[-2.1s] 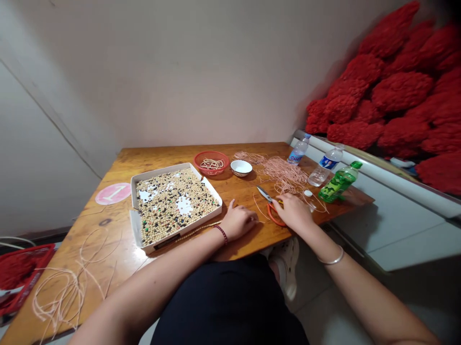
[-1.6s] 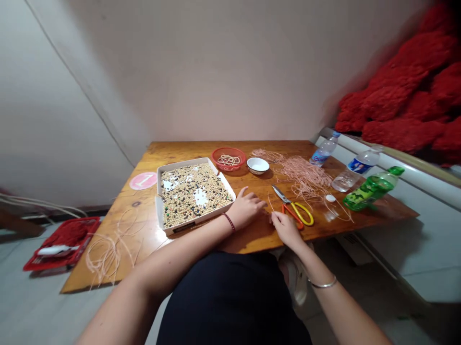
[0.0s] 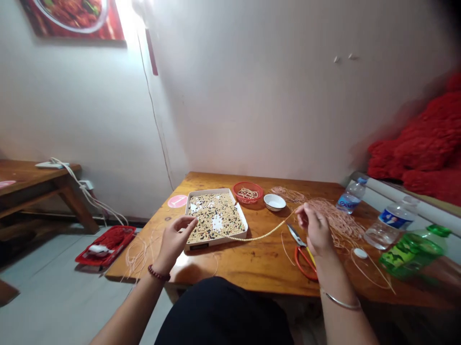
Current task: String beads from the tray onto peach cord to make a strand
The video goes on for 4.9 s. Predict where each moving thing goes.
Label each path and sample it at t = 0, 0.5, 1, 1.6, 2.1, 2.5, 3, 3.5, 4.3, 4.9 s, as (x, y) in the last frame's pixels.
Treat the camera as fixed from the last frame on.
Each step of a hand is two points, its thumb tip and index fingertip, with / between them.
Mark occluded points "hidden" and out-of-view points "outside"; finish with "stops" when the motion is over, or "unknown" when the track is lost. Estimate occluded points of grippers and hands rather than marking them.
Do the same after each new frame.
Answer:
beaded strand on peach cord: (254, 240) (248, 219) (260, 239) (260, 251) (262, 248) (260, 243) (258, 241) stops
left hand: (198, 222)/(196, 222) (230, 195)/(230, 198) (262, 214)/(261, 217) (268, 235)/(266, 237) (255, 217)/(255, 221) (250, 211)/(252, 212) (246, 207)/(247, 205) (255, 212)/(256, 215) (249, 208)/(250, 211) (252, 211)/(251, 217)
right hand: (303, 207)/(296, 215) (275, 186)/(272, 191) (274, 192)/(270, 199) (274, 197)/(272, 203) (265, 199)/(263, 205) (256, 205)/(252, 203) (252, 207)/(253, 201) (252, 207)/(253, 208) stops

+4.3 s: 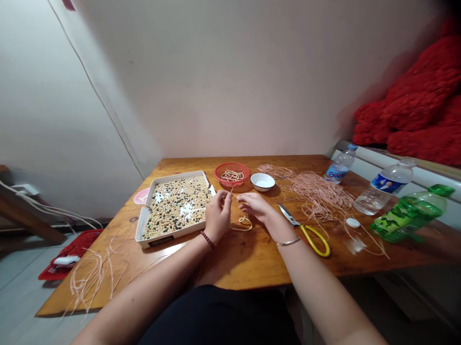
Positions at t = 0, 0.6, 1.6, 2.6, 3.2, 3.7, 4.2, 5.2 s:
left hand: (231, 195)/(233, 199) (236, 199)/(235, 206) (236, 199)/(233, 204) (234, 201)/(232, 203) (240, 208)/(238, 207) (239, 205)/(235, 206) (237, 203)/(234, 206) (234, 201)/(232, 202)

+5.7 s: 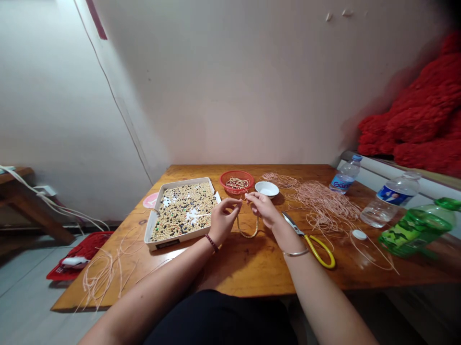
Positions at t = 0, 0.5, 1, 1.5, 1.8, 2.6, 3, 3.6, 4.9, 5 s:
beaded strand on peach cord: (249, 235) (246, 224) (252, 218) (252, 215) (251, 217) (246, 217) (244, 219) (240, 226) (240, 222) (241, 222)
left hand: (241, 205)/(242, 203) (232, 199)/(231, 201) (228, 198)/(227, 199) (226, 196)/(222, 198) (226, 196)/(222, 198) (226, 196)/(222, 197) (227, 196)/(223, 197) (229, 199)/(225, 198) (237, 202)/(238, 201) (238, 202)/(238, 201)
right hand: (245, 194)/(247, 200) (249, 192)/(251, 196) (259, 191)/(260, 194) (264, 193)/(264, 194) (264, 192)/(265, 194) (253, 189)/(254, 193) (237, 206)/(237, 209) (234, 221)/(237, 226) (239, 202)/(239, 209) (240, 200)/(239, 206)

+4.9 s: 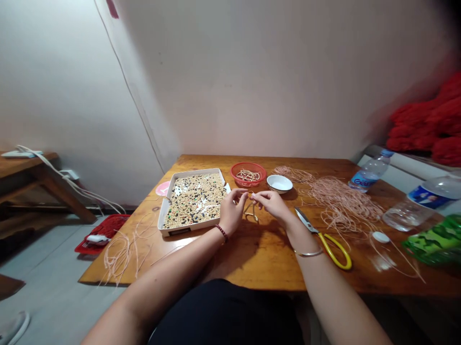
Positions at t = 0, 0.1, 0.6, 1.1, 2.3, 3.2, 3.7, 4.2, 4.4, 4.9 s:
left hand: (248, 194)/(249, 193) (250, 194)/(250, 193) (254, 196)/(253, 195) (259, 201)/(256, 201) (256, 199)/(253, 199) (254, 198)/(255, 201) (257, 199)/(253, 202) (259, 200)/(258, 202) (257, 200)/(255, 202) (255, 202)/(252, 203)
right hand: (251, 194)/(250, 201) (253, 192)/(251, 198) (254, 191)/(251, 196) (254, 191)/(250, 196) (252, 193)/(250, 198) (253, 189)/(251, 196) (255, 187)/(252, 194) (256, 186)/(253, 192) (255, 188)/(252, 193) (253, 190)/(250, 196)

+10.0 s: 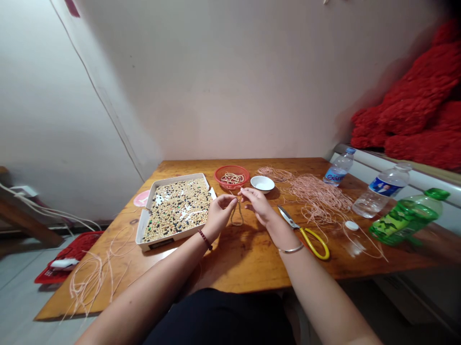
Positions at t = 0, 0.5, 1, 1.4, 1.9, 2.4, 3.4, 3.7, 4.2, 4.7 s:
left hand: (239, 200)/(238, 200) (237, 199)/(234, 200) (233, 199)/(229, 198) (232, 198)/(228, 197) (234, 201)/(230, 202) (232, 198)/(229, 196) (236, 202)/(236, 201) (238, 202)/(238, 203) (237, 201)/(238, 203) (236, 202)/(234, 201)

